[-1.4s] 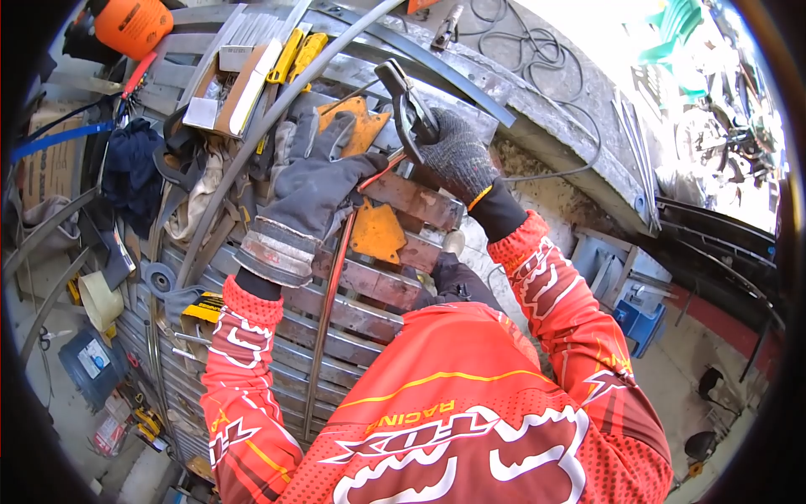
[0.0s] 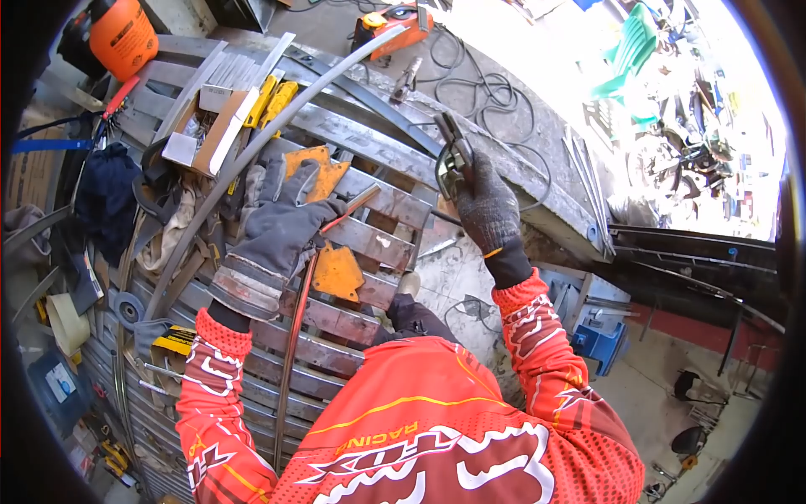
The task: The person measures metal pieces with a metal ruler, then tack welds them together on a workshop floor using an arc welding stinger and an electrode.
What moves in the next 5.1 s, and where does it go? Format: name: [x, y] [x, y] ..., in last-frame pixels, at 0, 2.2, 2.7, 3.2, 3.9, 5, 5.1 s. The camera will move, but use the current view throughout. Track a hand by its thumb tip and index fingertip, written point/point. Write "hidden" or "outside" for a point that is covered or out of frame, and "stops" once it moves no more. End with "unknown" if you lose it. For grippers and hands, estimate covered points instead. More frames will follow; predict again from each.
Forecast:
right hand: [462, 181]/[472, 154] [458, 173]/[458, 138] [459, 182]/[465, 151] [457, 178]/[465, 149] [458, 181]/[461, 166] [454, 174]/[461, 148] [454, 175]/[461, 151]

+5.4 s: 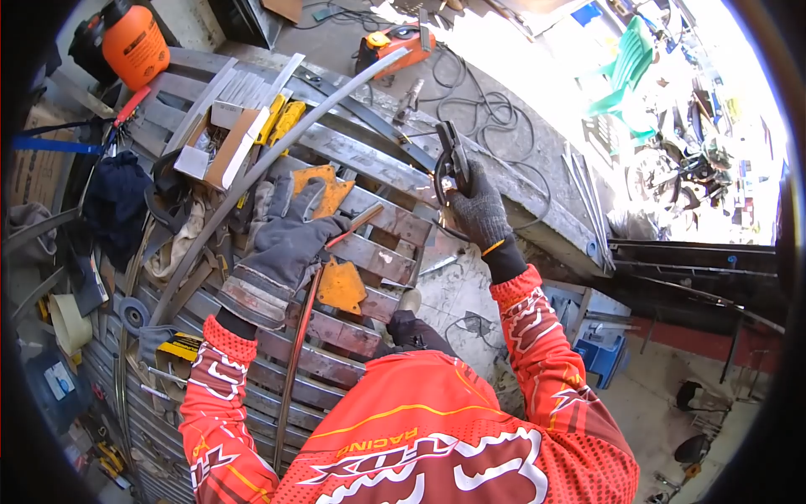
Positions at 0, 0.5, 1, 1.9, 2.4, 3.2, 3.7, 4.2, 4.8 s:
black welding stinger with electrode: [453, 157] [459, 159] [466, 157] [465, 173] [482, 208] [404, 271] [410, 268] [416, 175] [393, 178]
right hand: [451, 192]/[460, 166] [451, 189]/[451, 170] [453, 190]/[460, 173] [456, 203]/[456, 187] [462, 236]/[466, 220] [405, 305]/[402, 276] [406, 305]/[406, 277] [388, 212]/[393, 202] [370, 217]/[380, 213]

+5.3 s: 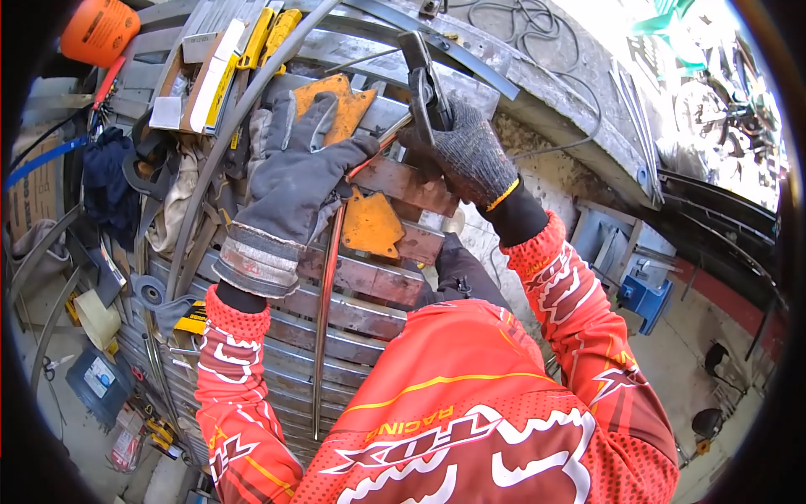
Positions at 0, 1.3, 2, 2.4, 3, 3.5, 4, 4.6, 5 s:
black welding stinger with electrode: [426, 83] [422, 87] [473, 112] [432, 90] stops
left hand: [342, 174]/[370, 137] [339, 181]/[375, 141] [336, 176]/[368, 140] [339, 186]/[365, 149] [337, 176]/[371, 138] [339, 179]/[366, 145] [340, 192]/[361, 159] [345, 183]/[376, 143] [346, 180]/[376, 142]
right hand: [401, 133]/[414, 134] [399, 138]/[409, 119] [450, 150]/[450, 131] [412, 135]/[414, 124] [409, 136]/[413, 131] [411, 134]/[414, 127] stops

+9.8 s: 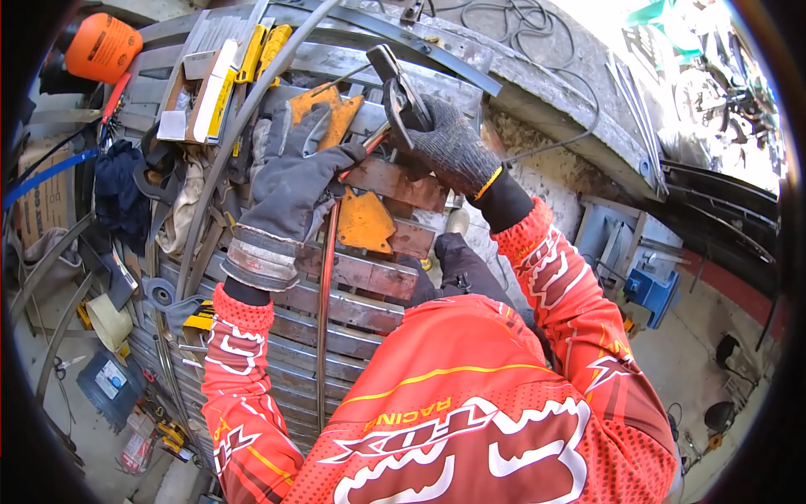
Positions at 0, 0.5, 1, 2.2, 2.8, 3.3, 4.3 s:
black welding stinger with electrode: [399, 92] [399, 91] [400, 91] [450, 184] [416, 200] [414, 198] [421, 198]
right hand: [395, 133]/[401, 125] [398, 135]/[408, 129] [395, 136]/[400, 131] [456, 224]/[450, 185] [433, 230]/[425, 185] [430, 227]/[423, 184] [432, 234]/[426, 197]

